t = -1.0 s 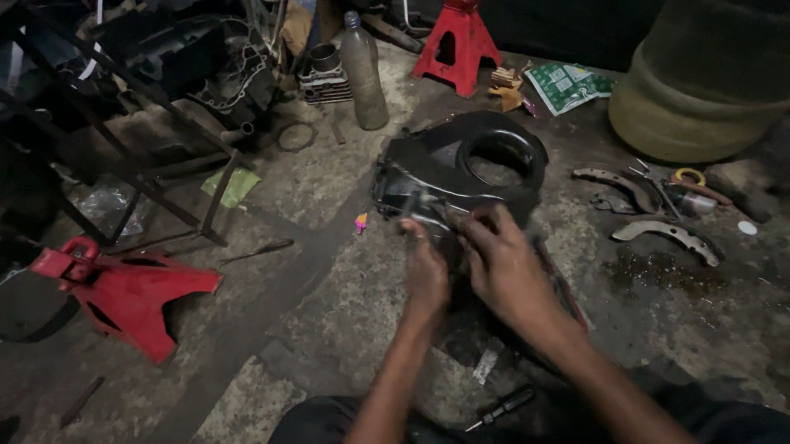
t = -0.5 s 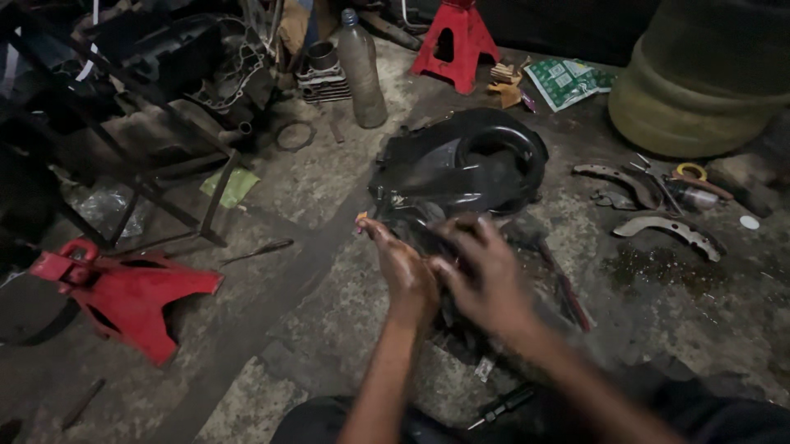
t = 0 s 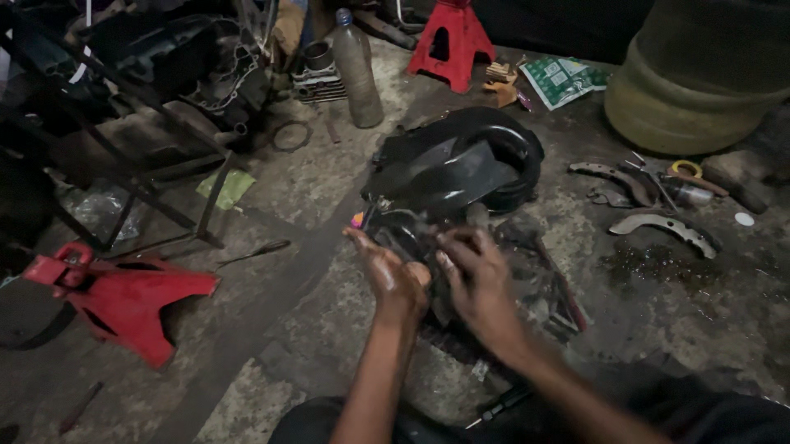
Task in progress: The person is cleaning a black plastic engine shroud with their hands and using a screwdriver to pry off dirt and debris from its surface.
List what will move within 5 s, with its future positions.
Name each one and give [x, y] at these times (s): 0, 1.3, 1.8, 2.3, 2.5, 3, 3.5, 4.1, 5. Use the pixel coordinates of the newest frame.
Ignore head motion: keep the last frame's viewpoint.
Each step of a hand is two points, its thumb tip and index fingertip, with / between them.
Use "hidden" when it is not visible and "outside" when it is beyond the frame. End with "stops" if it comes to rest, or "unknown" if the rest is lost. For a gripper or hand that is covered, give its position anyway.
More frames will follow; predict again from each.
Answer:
small grey scrubbing rag: [428, 238] [445, 221] [506, 182] [486, 192] [450, 219] [484, 200] [536, 191] [460, 218] [501, 201]
left hand: [340, 229]/[388, 208] [334, 234]/[368, 223] [392, 254]/[370, 209] [412, 242]/[375, 219] [406, 242]/[377, 219] [367, 231]/[399, 206] [375, 231]/[383, 212] [363, 223]/[400, 202] [369, 214]/[399, 213]
right hand: [445, 259]/[438, 232] [467, 264]/[449, 232] [494, 210]/[508, 191] [488, 222]/[492, 186] [476, 238]/[472, 216] [497, 215]/[503, 206] [527, 189]/[536, 181] [471, 245]/[470, 224] [515, 217]/[510, 200]

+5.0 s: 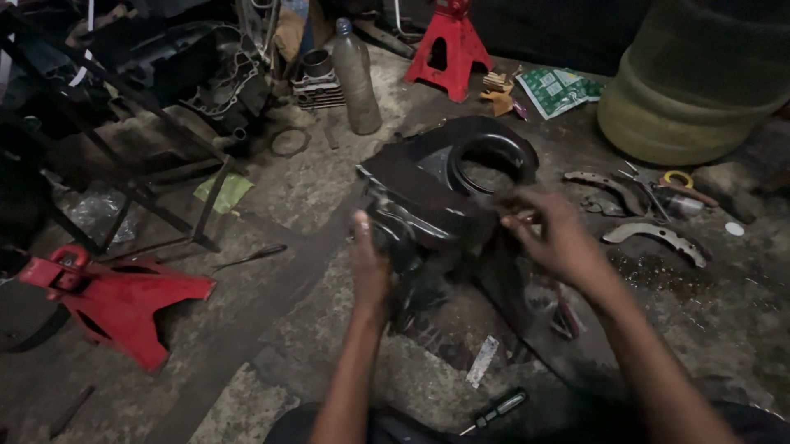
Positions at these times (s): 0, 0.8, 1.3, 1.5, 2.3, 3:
black plastic engine shroud with angular cowl: [442, 237] [447, 252] [429, 242] [428, 240] [443, 244] [449, 247]
small grey scrubbing rag: [491, 206] [497, 190] [477, 218] [481, 218] [497, 194] [507, 200]
left hand: [362, 219]/[392, 218] [343, 222]/[364, 221] [338, 217]/[382, 201] [353, 213]/[385, 196] [368, 213]/[392, 201] [379, 216]/[392, 209]
right hand: [505, 222]/[500, 204] [492, 208]/[495, 192] [491, 229]/[487, 210] [489, 215]/[493, 198] [492, 209]/[501, 195] [499, 206]/[508, 200]

